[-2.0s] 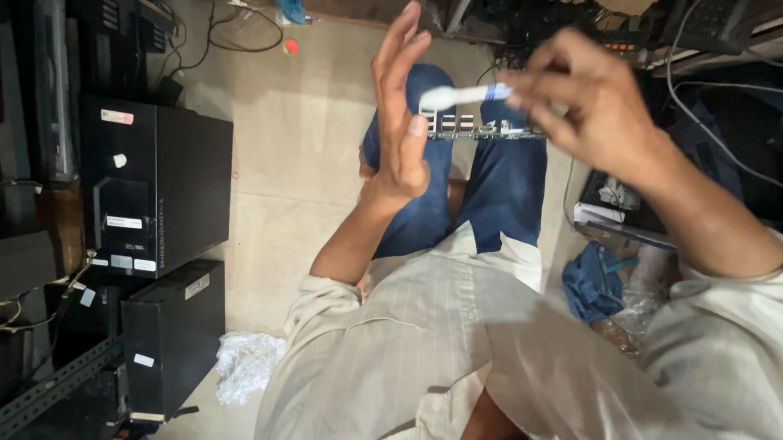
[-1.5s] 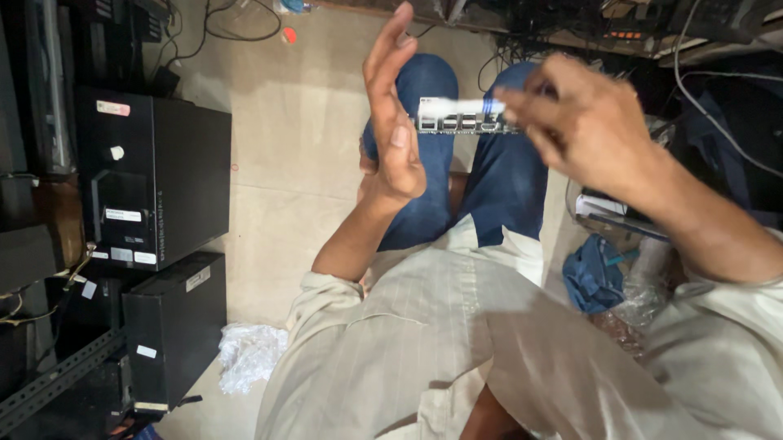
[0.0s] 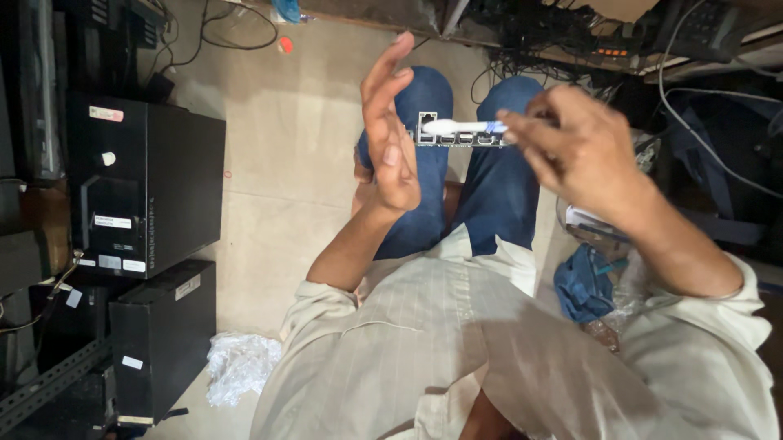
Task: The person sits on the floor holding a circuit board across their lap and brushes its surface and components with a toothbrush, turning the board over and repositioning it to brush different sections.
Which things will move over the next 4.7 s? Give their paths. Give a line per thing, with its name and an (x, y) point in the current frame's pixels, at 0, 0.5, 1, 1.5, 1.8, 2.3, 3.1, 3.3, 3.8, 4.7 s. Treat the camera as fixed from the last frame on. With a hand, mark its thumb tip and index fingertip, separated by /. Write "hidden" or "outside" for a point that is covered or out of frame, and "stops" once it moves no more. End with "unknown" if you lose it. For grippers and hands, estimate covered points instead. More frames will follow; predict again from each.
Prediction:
white and blue toothbrush: (487, 127) (518, 135) (541, 149) (564, 148) (551, 137) (528, 144) (469, 120) (456, 117) (451, 129) (484, 49)
green motherboard with ports: (482, 141) (480, 144) (483, 147) (468, 143) (468, 138) (463, 140) (462, 140) (458, 141) (459, 141) (468, 136)
left hand: (396, 145)/(407, 73) (403, 138)/(423, 71) (411, 136)/(438, 72) (404, 130)/(428, 69) (401, 124)/(424, 65) (399, 128)/(420, 76) (390, 129)/(399, 64) (390, 130)/(399, 64) (390, 125)/(399, 59) (383, 117)/(390, 50)
right hand: (512, 140)/(502, 121) (537, 147)/(528, 125) (560, 158)/(554, 138) (585, 163)/(584, 141) (575, 153)/(569, 129) (552, 159)/(550, 139) (494, 133)/(485, 111) (482, 132)/(468, 108) (476, 137)/(467, 114) (508, 55)/(509, 35)

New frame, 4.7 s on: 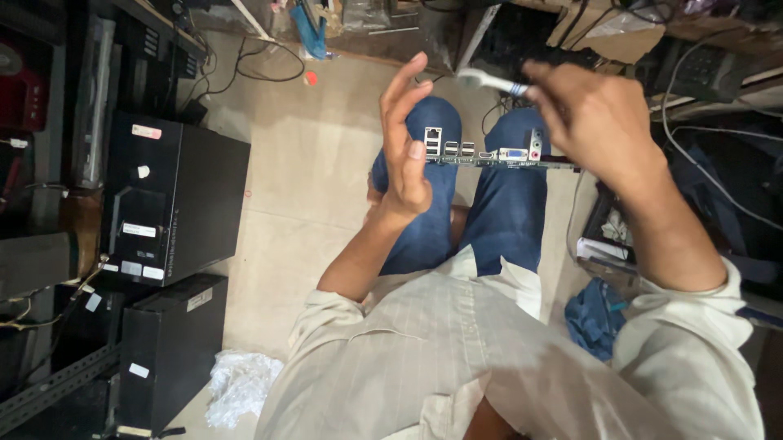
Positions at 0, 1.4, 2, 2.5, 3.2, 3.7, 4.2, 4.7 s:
white and blue toothbrush: (509, 87) (473, 153) (502, 138) (476, 134) (583, 167) (588, 157) (557, 178) (580, 148)
left hand: (417, 140)/(427, 84) (418, 142)/(428, 86) (414, 152)/(424, 96) (410, 157)/(422, 102) (425, 155)/(446, 106) (456, 149)/(474, 127) stops
right hand: (530, 93)/(531, 76) (504, 161)/(496, 148) (524, 146)/(520, 129) (496, 144)/(495, 128) (611, 183)/(613, 162) (608, 171)/(613, 157) (585, 193)/(591, 182) (592, 161)/(600, 153)

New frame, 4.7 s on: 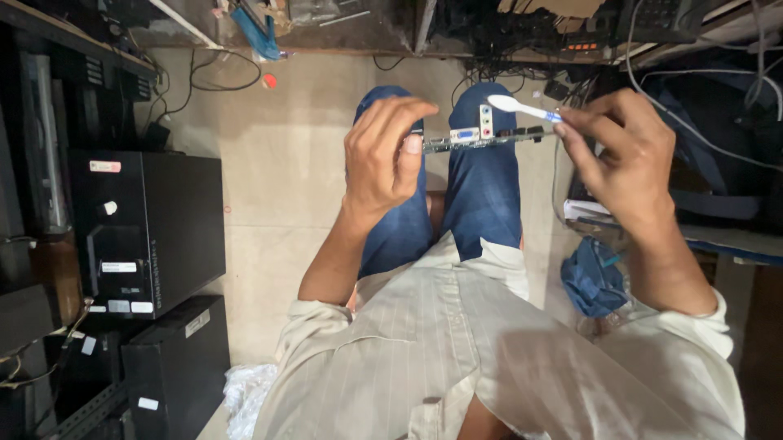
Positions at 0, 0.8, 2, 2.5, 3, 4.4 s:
white and blue toothbrush: (544, 115) (487, 141) (473, 142) (477, 138) (436, 126) (463, 134)
green motherboard with ports: (460, 141) (445, 141) (443, 140) (442, 143) stops
left hand: (419, 132)/(429, 110) (422, 131)/(419, 82) (407, 158)/(380, 66) (388, 196)/(360, 74) (386, 221)/(362, 96) (393, 205)/(375, 84)
right hand: (558, 127)/(565, 118) (509, 151)/(510, 141) (495, 153)/(491, 133) (496, 144)/(493, 126) (454, 136)/(457, 126) (475, 143)/(478, 127)

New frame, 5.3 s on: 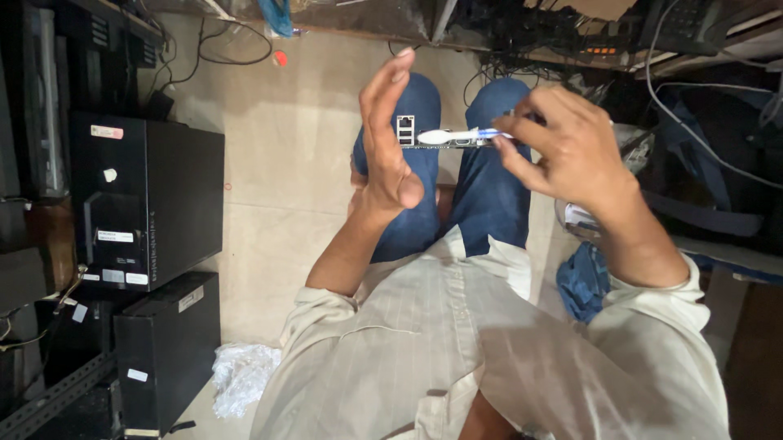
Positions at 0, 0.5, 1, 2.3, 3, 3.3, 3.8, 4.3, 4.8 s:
white and blue toothbrush: (482, 133) (467, 112) (483, 135) (471, 135) (461, 124) (466, 117) (480, 127) (482, 129) (456, 108)
left hand: (410, 197)/(399, 72) (409, 201)/(400, 75) (413, 192)/(402, 66) (414, 190)/(401, 63) (408, 195)/(399, 69) (417, 196)/(406, 70) (421, 187)/(408, 57) (422, 193)/(411, 67) (413, 186)/(412, 59)
right hand: (501, 140)/(503, 128) (484, 126)/(480, 109) (503, 146)/(500, 130) (490, 148)/(488, 130) (479, 133)/(474, 115) (483, 127)/(488, 117) (500, 135)/(497, 123) (500, 134)/(500, 124) (474, 119)/(474, 105)

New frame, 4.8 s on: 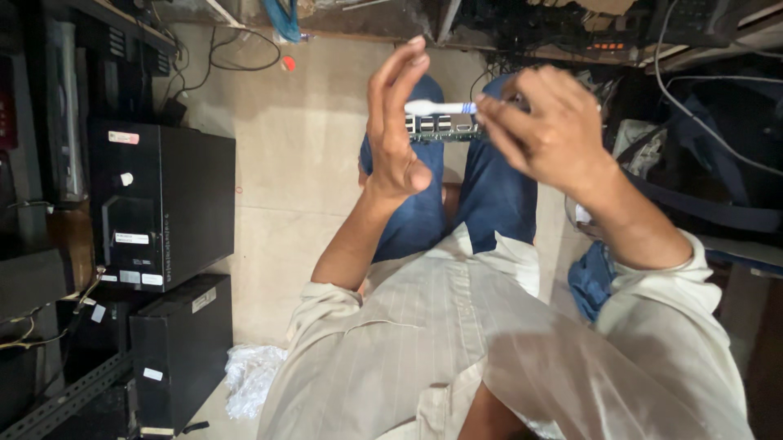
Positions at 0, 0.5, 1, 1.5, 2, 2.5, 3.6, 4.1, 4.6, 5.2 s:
white and blue toothbrush: (462, 108) (498, 141) (554, 124) (566, 140) (548, 150) (548, 138) (561, 132) (564, 127) (493, 129) (454, 145)
green motherboard with ports: (465, 131) (473, 130) (475, 131) (476, 134) (476, 133) (475, 122) (485, 134) (485, 129) (481, 127) (488, 127)
left hand: (419, 184)/(418, 59) (423, 185)/(439, 69) (493, 136)/(464, 105) (485, 144)/(473, 120) (481, 143)/(463, 126) (480, 131)/(457, 119) (488, 146)/(466, 133) (502, 171)/(480, 79) (421, 196)/(434, 53) (368, 210)/(354, 57)
right hand: (481, 118)/(481, 104) (523, 151)/(521, 136) (579, 132)/(583, 124) (590, 149)/(595, 136) (568, 163)/(573, 150) (569, 154)/(575, 141) (579, 143)/(591, 136) (576, 143)/(584, 130) (510, 147)/(511, 127) (476, 161)/(471, 139)

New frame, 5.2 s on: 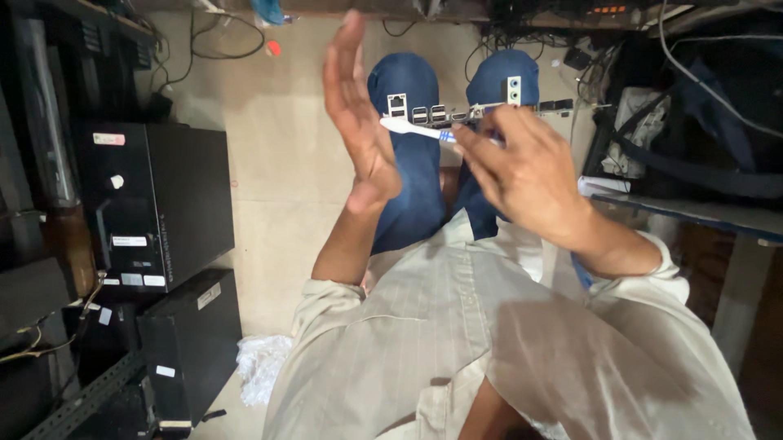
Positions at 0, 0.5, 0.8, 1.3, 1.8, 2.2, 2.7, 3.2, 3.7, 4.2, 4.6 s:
white and blue toothbrush: (440, 134) (476, 123) (450, 131) (516, 129) (569, 101) (595, 124) (548, 118) (461, 139) (418, 132) (481, 134) (440, 140)
left hand: (358, 206)/(332, 52) (355, 208)/(323, 55) (361, 198)/(325, 49) (396, 187)/(373, 40) (458, 168)/(432, 28) (445, 178)/(416, 35) (374, 186)/(360, 27) (357, 190)/(348, 28) (352, 208)/(344, 48) (371, 204)/(357, 52) (379, 196)/(363, 44)
right hand: (463, 150)/(457, 128) (496, 135)/(496, 119) (470, 145)/(470, 126) (533, 143)/(538, 126) (595, 116)/(595, 93) (618, 140)/(623, 119) (571, 135)/(575, 118) (483, 158)/(480, 144) (455, 165)/(430, 135) (516, 167)/(498, 140) (472, 165)/(456, 146)

